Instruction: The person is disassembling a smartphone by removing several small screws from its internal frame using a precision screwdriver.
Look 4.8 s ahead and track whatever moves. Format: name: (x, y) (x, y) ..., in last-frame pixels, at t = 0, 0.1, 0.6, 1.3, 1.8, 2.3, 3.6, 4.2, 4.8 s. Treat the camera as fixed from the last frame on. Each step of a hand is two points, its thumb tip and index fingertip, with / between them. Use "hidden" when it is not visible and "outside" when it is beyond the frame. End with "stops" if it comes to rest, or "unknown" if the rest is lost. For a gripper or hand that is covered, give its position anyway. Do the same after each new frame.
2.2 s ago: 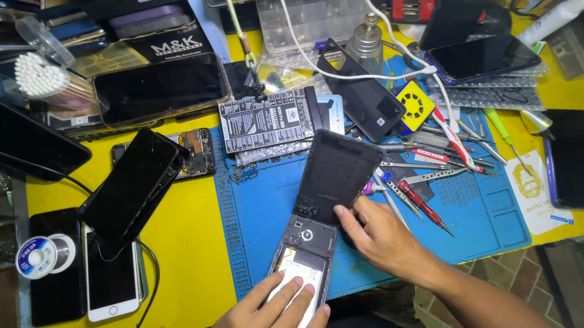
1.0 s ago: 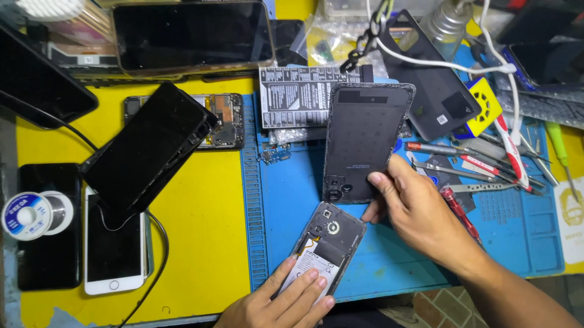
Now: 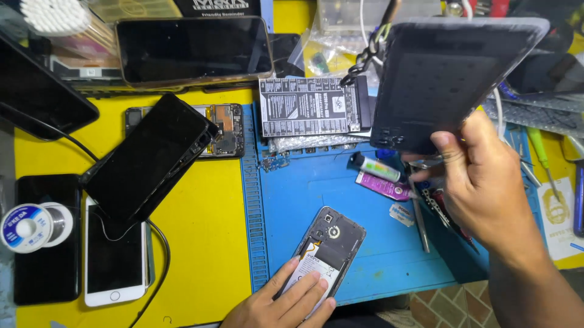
dark phone back cover: (447, 82) (396, 110) (261, 182) (267, 179) stops
opened smartphone with exposed battery: (321, 260) (321, 258) (329, 262) (347, 251) (339, 250) stops
red precision screwdriver: hidden hidden hidden hidden hidden hidden (514, 200) (497, 199) (416, 223)
black syringe tube: (376, 167) (376, 167) (375, 174) (374, 182) (395, 175) (373, 179) (411, 170) (421, 178) (411, 172)
purple glue tube: (385, 187) (385, 187) (385, 187) (385, 187) (385, 187) (385, 187) (385, 187) (412, 171) (406, 165)
left hand: (320, 303)/(331, 301) (326, 309)/(336, 299) (312, 310)/(334, 252) (325, 285)/(368, 240) outside (334, 234)/(330, 212) (389, 185)/(393, 174) (392, 166)/(402, 171) (342, 226)/(338, 220)
right hand: (440, 133)/(432, 115) (431, 144)/(436, 149) (295, 165)/(277, 152) (375, 188)/(377, 171) (407, 189)/(417, 182) (420, 216)/(416, 201) (508, 213)/(514, 202) (482, 208)/(497, 207) (402, 236)/(447, 207)

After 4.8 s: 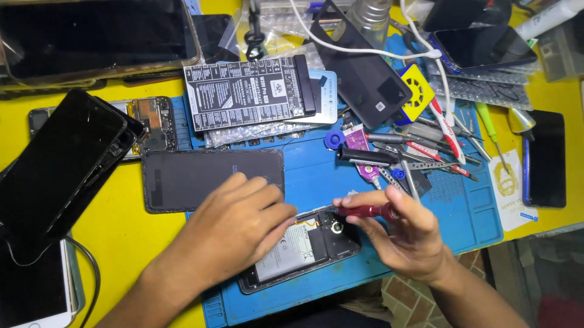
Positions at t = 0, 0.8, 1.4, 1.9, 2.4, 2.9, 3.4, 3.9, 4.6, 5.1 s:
dark phone back cover: (212, 179) (218, 180) (194, 182) (259, 192) stops
red precision screwdriver: (367, 210) (343, 213) (343, 212) (351, 229) (338, 214) (346, 204) (347, 213) (376, 210) (409, 207) (390, 213)
left hand: (293, 222)/(289, 215) (218, 219)/(213, 162) (203, 231)/(178, 166) (262, 225)/(251, 180) (211, 166)/(200, 153) (211, 146)/(205, 149) (316, 212)/(307, 219) (318, 208)/(309, 223) (339, 224)/(328, 233) (330, 218)/(327, 215)
right hand: (357, 225)/(393, 191) (356, 217)/(352, 204) (341, 219)/(350, 199) (332, 263)/(332, 222) (339, 232)/(341, 195) (356, 205)/(350, 179) (368, 217)/(353, 195) (377, 231)/(374, 213) (417, 213)/(435, 190) (394, 217)/(412, 194)

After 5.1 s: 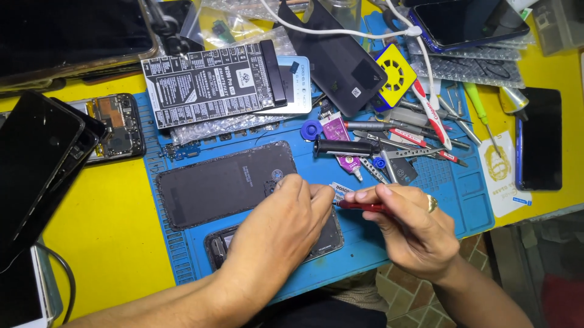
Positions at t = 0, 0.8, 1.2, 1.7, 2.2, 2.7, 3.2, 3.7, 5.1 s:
red precision screwdriver: (363, 207) (348, 203) (350, 199) (343, 206) (350, 201) (353, 196) (353, 212) (353, 231) (351, 228)
blue-edged smartphone: (470, 20) (470, 20) (470, 20) (470, 20) (470, 20) (470, 20) (470, 20) (493, 23) (484, 35)
left hand: (307, 213)/(306, 209) (314, 210)/(302, 208) (314, 213)/(301, 221) (310, 214)/(303, 202) (310, 205)/(301, 207) (205, 179)/(210, 192) (448, 86)/(437, 78) (491, 54)/(474, 29) (560, 1)/outside
right hand: (369, 210)/(383, 186) (357, 211)/(358, 208) (352, 221)/(352, 196) (343, 234)/(346, 217) (354, 222)/(361, 194) (350, 218)/(354, 186) (373, 246)/(380, 227) (424, 253)/(389, 238) (443, 261)/(387, 240)

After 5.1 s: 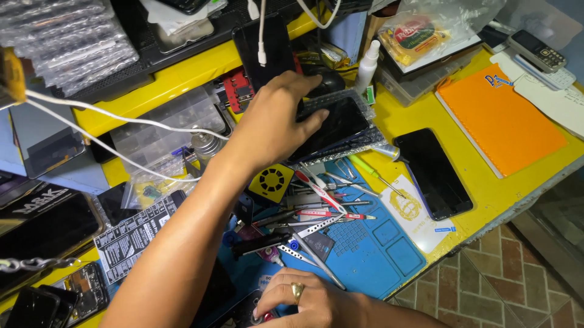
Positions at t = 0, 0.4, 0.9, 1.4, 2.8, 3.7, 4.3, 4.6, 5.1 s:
opened smartphone with exposed battery: outside outside outside outside (242, 321) stops
red precision screwdriver: (267, 317) (269, 304) (270, 291) (285, 284) (274, 273) stops
blue-edged smartphone: (328, 125) (317, 128) (317, 128) (317, 128) (313, 131) (308, 132) stops
left hand: (326, 114)/(319, 79) (206, 276)/(210, 263) (209, 315)/(204, 311) (221, 314)/(217, 309) (156, 294)/(160, 292) (160, 297)/(167, 289) (158, 300)/(168, 292) (165, 307)/(167, 300) (178, 308)/(179, 301)
right hand: outside (259, 313)/(236, 303) (255, 303)/(231, 290) (268, 296)/(247, 278) (336, 151)/(307, 111) (330, 152)/(299, 99) (328, 153)/(299, 101) (325, 154)/(300, 105) (325, 152)/(305, 110)

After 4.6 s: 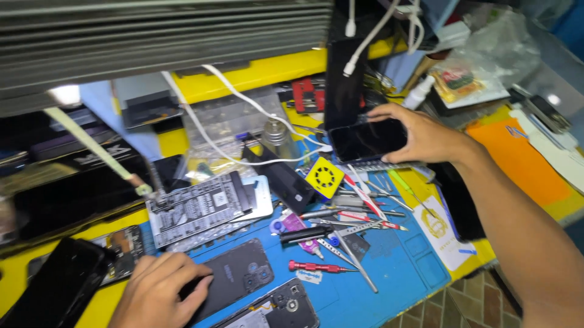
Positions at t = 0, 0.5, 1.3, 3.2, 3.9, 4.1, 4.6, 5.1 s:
opened smartphone with exposed battery: (272, 313) (272, 313) (272, 313) (272, 313) (272, 313) (272, 313) (272, 313) (262, 327)
red precision screwdriver: (318, 267) (318, 267) (318, 267) (318, 267) (308, 262) (316, 260) (321, 283) (319, 297)
left hand: (206, 282)/(209, 276) (213, 288)/(214, 281) (215, 288)/(215, 279) (199, 293)/(206, 285) (209, 289)/(211, 278) (212, 284)/(210, 279) (213, 282)/(210, 279) (250, 299)/(234, 306)
right hand: (385, 162)/(369, 114) (384, 160)/(372, 120) (384, 160)/(371, 119) (384, 155)/(368, 114) (306, 266)/(309, 255) (311, 272)/(313, 261) (302, 295)/(298, 267) (308, 300)/(297, 276)

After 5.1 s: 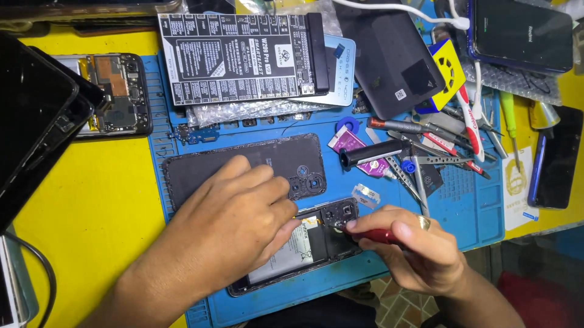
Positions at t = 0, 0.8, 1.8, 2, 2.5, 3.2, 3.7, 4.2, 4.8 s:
opened smartphone with exposed battery: (294, 246) (283, 255) (286, 248) (293, 249) (290, 248) (290, 248) (290, 248) (299, 245) (294, 249)
red precision screwdriver: (376, 235) (372, 235) (373, 239) (376, 239) (368, 243) (368, 233) (355, 242) (374, 255) (371, 260)
left hand: (300, 221)/(276, 224) (237, 167)/(222, 167) (275, 265)/(253, 253) (284, 265)/(256, 249) (235, 170)/(202, 177) (226, 162)/(190, 168) (269, 181)/(250, 174) (337, 249)/(324, 242) (238, 172)/(221, 169)
right hand: (371, 240)/(401, 224) (380, 258)/(385, 247) (375, 259)/(391, 261) (384, 256)/(400, 254) (372, 269)/(384, 258) (369, 255)/(387, 243) (355, 260)/(380, 254) (394, 262)/(438, 266) (372, 277)/(401, 272)

